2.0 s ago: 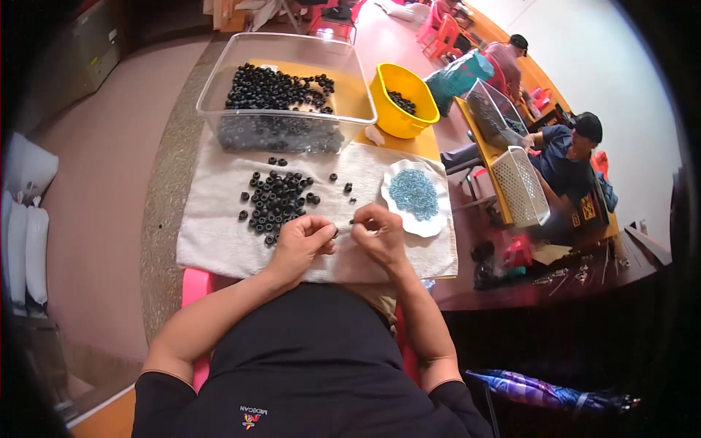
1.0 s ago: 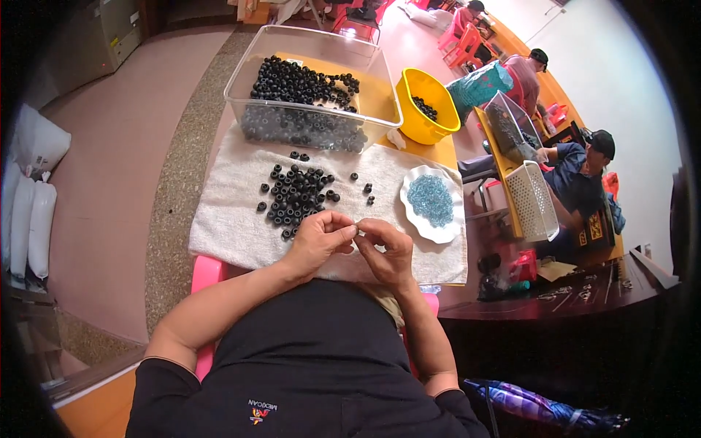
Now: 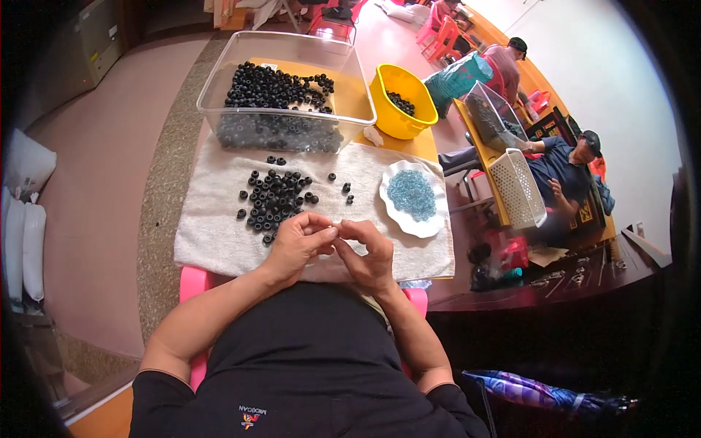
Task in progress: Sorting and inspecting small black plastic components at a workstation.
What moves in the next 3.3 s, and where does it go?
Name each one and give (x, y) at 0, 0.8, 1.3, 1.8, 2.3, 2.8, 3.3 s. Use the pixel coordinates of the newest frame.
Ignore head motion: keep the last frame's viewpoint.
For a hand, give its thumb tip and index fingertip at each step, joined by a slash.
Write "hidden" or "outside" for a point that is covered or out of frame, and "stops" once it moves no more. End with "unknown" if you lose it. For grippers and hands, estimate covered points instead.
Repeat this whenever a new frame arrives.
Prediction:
left hand: (330, 229)/(330, 224) (331, 231)/(330, 228) (332, 231)/(330, 228) (334, 231)/(330, 229) (335, 232)/(337, 233) stops
right hand: (338, 241)/(345, 224) (407, 214)/(403, 209) (408, 220)/(404, 214) (408, 224)/(409, 218) (371, 233)/(370, 224) (348, 241)/(345, 235) (346, 242)/(343, 234)

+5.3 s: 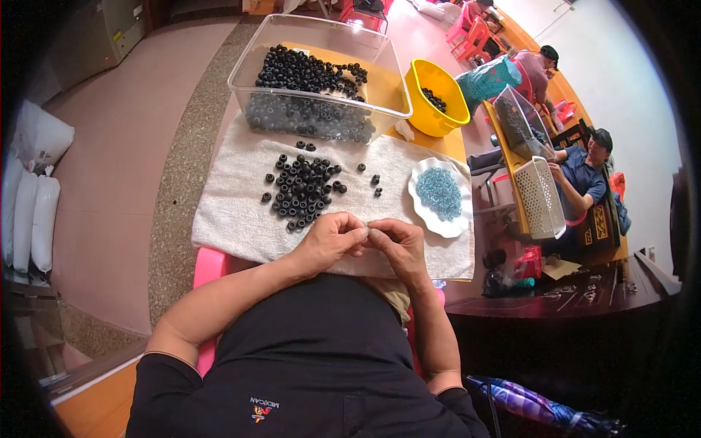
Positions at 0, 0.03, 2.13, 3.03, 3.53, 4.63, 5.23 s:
right hand: (373, 232)/(367, 228) (373, 232)/(367, 228) (506, 395)/(502, 400) (380, 241)/(376, 225) (372, 238)/(369, 230) (374, 240)/(371, 238) (372, 244)/(369, 242)

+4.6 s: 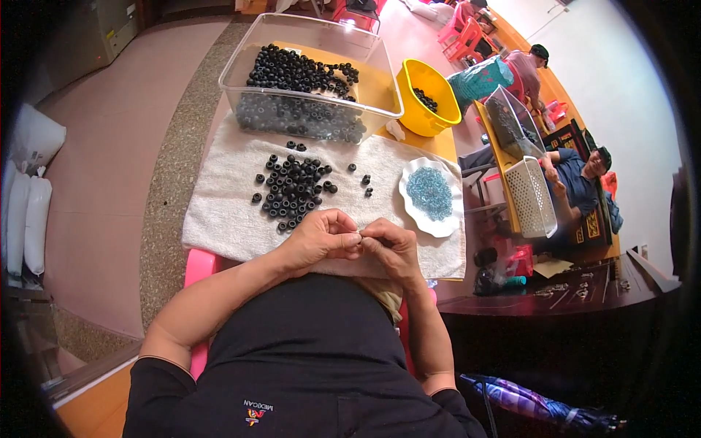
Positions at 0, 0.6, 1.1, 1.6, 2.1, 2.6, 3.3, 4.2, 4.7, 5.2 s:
small black plastic insert: (369, 191) (369, 191) (369, 191) (370, 191) (369, 196) (367, 202) (363, 213) (355, 215) (357, 219) (359, 222)
right hand: (364, 241)/(362, 238) (362, 244)/(360, 242) (375, 216)/(376, 209) (375, 196)/(376, 194) (375, 200)/(375, 198) (376, 209)/(375, 205) (367, 216)/(365, 207) (359, 222)/(358, 214) (360, 225)/(358, 218) (363, 231)/(364, 224)

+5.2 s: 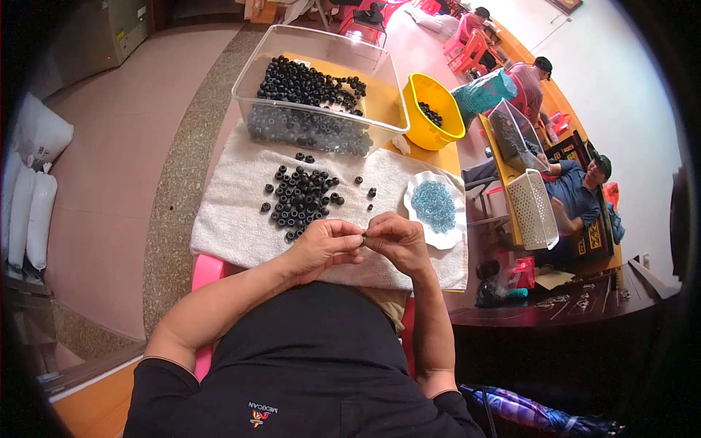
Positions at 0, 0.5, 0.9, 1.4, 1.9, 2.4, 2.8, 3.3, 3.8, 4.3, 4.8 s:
left hand: (359, 237)/(364, 235) (361, 243)/(365, 240) (361, 245)/(366, 240) (359, 241)/(358, 237) stops
right hand: (368, 242)/(369, 236) (374, 245)/(374, 241) (372, 245)/(372, 242) (369, 242)/(365, 238) (368, 242)/(364, 232) (364, 249)/(366, 229) (361, 247)/(363, 223) (357, 244)/(366, 222) (357, 243)/(364, 225) (414, 212)/(412, 201) (430, 162)/(433, 152)

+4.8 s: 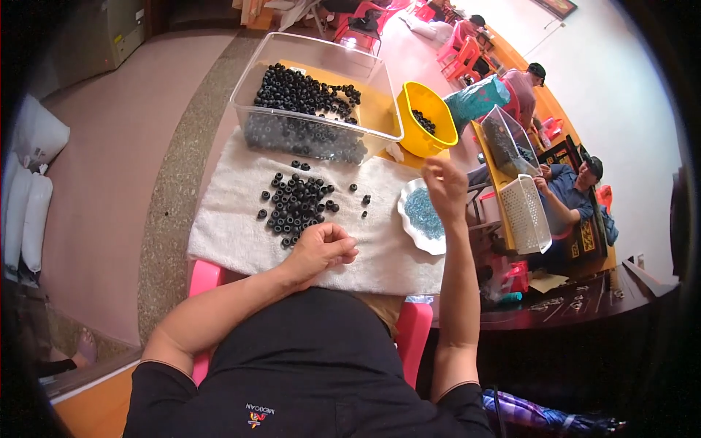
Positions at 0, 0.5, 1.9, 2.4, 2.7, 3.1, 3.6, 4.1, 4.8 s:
black plastic cap: (366, 200) (366, 200) (370, 198) (365, 231) (356, 243) hidden hidden hidden hidden
right hand: (424, 170)/(427, 160) (387, 210)/(390, 201) (377, 209)/(372, 196) (366, 242)/(366, 226) (355, 253)/(355, 242) (356, 250)/(360, 237) (359, 256)/(366, 242) (396, 228)/(397, 222) (368, 219)/(366, 217)

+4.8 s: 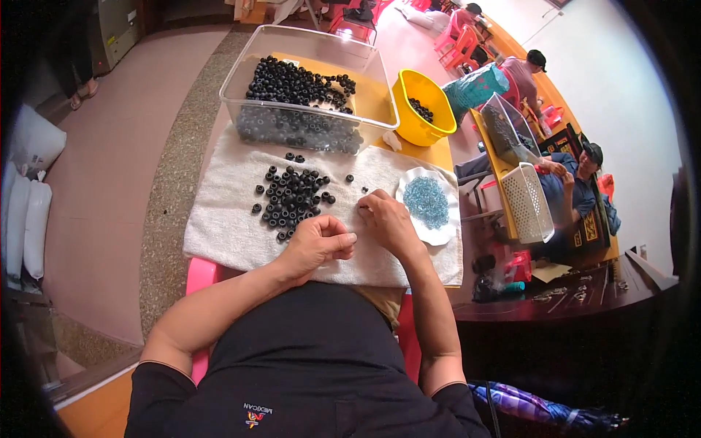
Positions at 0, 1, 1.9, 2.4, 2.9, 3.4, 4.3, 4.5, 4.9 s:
right hand: (365, 210)/(363, 208) (423, 221)/(419, 216) (415, 235)/(415, 230) (365, 248)/(364, 244) (361, 252)/(360, 251) (361, 246)/(358, 243) (370, 236)/(369, 227) (374, 213)/(372, 209) (358, 222)/(358, 217)

